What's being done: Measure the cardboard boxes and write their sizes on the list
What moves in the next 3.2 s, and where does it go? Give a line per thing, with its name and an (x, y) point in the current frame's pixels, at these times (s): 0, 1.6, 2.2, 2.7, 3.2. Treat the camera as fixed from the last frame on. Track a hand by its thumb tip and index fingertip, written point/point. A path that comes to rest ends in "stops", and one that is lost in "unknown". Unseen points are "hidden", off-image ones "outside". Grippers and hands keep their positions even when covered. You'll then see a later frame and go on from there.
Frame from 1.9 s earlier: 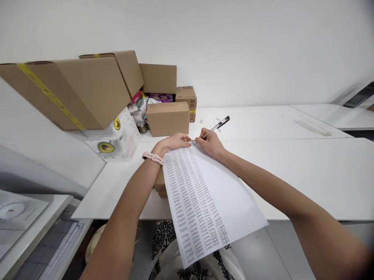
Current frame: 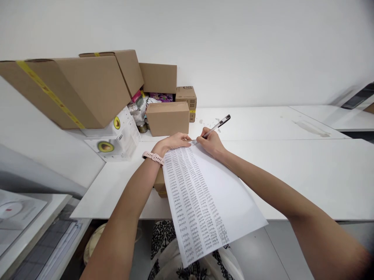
white sheet with handwritten list: (207, 201) (345, 191) (284, 202) (255, 208) (255, 208)
black and clear pen: (214, 128) outside (312, 214) (252, 196) (246, 209)
left hand: (193, 147)/(194, 144) (145, 155)/(144, 143) (149, 187)/(143, 175) (154, 187)/(149, 172) (152, 180)/(146, 171)
right hand: (198, 140)/(203, 139) (295, 184)/(316, 196) (275, 188)/(286, 193) (251, 183)/(244, 173) (247, 195)/(244, 185)

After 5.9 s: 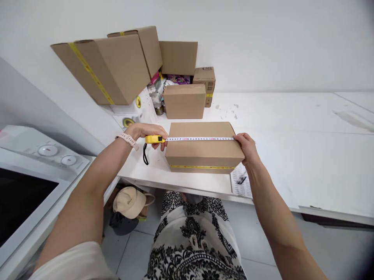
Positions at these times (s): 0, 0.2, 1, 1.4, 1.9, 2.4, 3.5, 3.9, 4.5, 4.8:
yellow tape measure: (154, 139) (153, 139) (153, 139) (152, 141) (154, 141) (150, 146) (230, 199) (227, 193) (226, 195) (226, 196)
left hand: (169, 141)/(165, 146) (169, 141)/(165, 145) (171, 141)/(164, 146) (169, 142)/(164, 147) (169, 142)/(165, 147) (170, 144)/(164, 148) (232, 176)/(224, 164) (227, 172)/(220, 163) stops
right hand: (233, 137)/(239, 140) (233, 136)/(238, 140) (237, 136)/(238, 139) (236, 136)/(238, 139) (236, 137)/(238, 139) (250, 124)/(254, 129) (213, 123)/(213, 122) (206, 123)/(211, 120) (205, 123)/(209, 122) (204, 122)/(208, 123)

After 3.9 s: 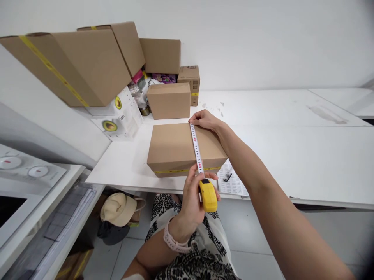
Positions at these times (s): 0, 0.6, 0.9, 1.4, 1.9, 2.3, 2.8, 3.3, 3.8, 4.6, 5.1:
yellow tape measure: (208, 195) (207, 197) (207, 198) (175, 211) (143, 201) (131, 192) (180, 202) (199, 201) (195, 206) (159, 187) (134, 184)
left hand: (207, 174)/(203, 164) (205, 174)/(200, 164) (205, 173)/(200, 164) (163, 192)/(165, 196) (145, 180)/(140, 185) (131, 166)/(131, 173) (189, 172)/(188, 171) (203, 174)/(202, 168) (200, 175)/(200, 169) (149, 163)/(156, 165) (127, 163)/(128, 169)
right hand: (189, 124)/(194, 120) (188, 123)/(192, 122) (187, 123)/(192, 123) (219, 127)/(216, 125) (222, 172)/(222, 159) (229, 148)/(230, 139) (200, 124)/(190, 121) (193, 129)/(186, 127) (193, 129)/(187, 128) (226, 156)/(225, 141) (211, 171)/(213, 162)

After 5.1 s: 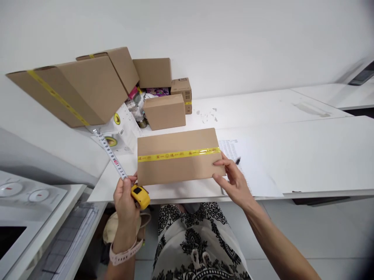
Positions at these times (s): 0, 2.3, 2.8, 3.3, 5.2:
white sheet with handwritten list: (247, 165) (247, 165) (247, 165) (247, 165) (193, 161)
black and clear pen: (237, 163) (237, 163) (237, 163) (233, 172) (224, 185)
cardboard box with yellow tape: (179, 157) (161, 173) stops
yellow tape measure: (140, 196) (190, 275) (192, 264) (146, 187) (135, 179)
left hand: (131, 176)/(133, 182) (187, 243)/(193, 237) (165, 230)/(173, 198) (138, 170)/(137, 166) (159, 167)/(158, 159)
right hand: (213, 175)/(214, 165) (184, 220)/(180, 214) (187, 240)/(183, 235) (233, 162)/(237, 163) (216, 175)/(213, 181)

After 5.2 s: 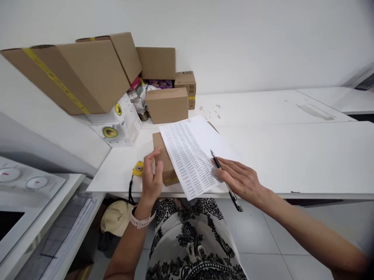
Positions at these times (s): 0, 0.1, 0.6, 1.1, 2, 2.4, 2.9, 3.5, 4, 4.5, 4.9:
white sheet with handwritten list: (196, 156) (196, 155) (201, 156) (203, 158) (202, 175) (203, 178) stops
black and clear pen: (226, 180) (228, 179) (244, 112) (203, 115) (214, 107) (214, 111) stops
left hand: (160, 160)/(160, 152) (156, 156)/(156, 150) (194, 155)/(194, 137) (184, 134)/(187, 125) (191, 130)/(192, 128) stops
right hand: (218, 170)/(214, 176) (216, 175)/(216, 178) (234, 92)/(216, 102) (193, 108)/(191, 114) (196, 116)/(198, 120) (197, 122)/(203, 121) stops

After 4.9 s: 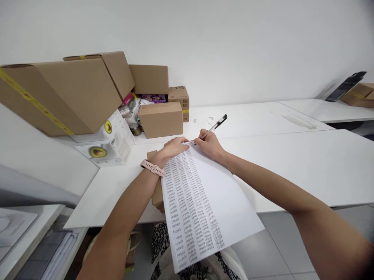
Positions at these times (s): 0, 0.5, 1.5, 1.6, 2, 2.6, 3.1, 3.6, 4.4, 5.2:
black and clear pen: (212, 128) (213, 127) (211, 128) (211, 128) (212, 127) (212, 128) (212, 127) (211, 128) (248, 187) (246, 187)
right hand: (196, 141)/(201, 141) (197, 140)/(202, 140) (197, 140)/(202, 140) (197, 140)/(202, 140) (197, 140)/(202, 140) (198, 140)/(202, 140) (198, 140)/(202, 139) (198, 140)/(202, 139) (245, 178)/(243, 182) (245, 204)/(251, 203)

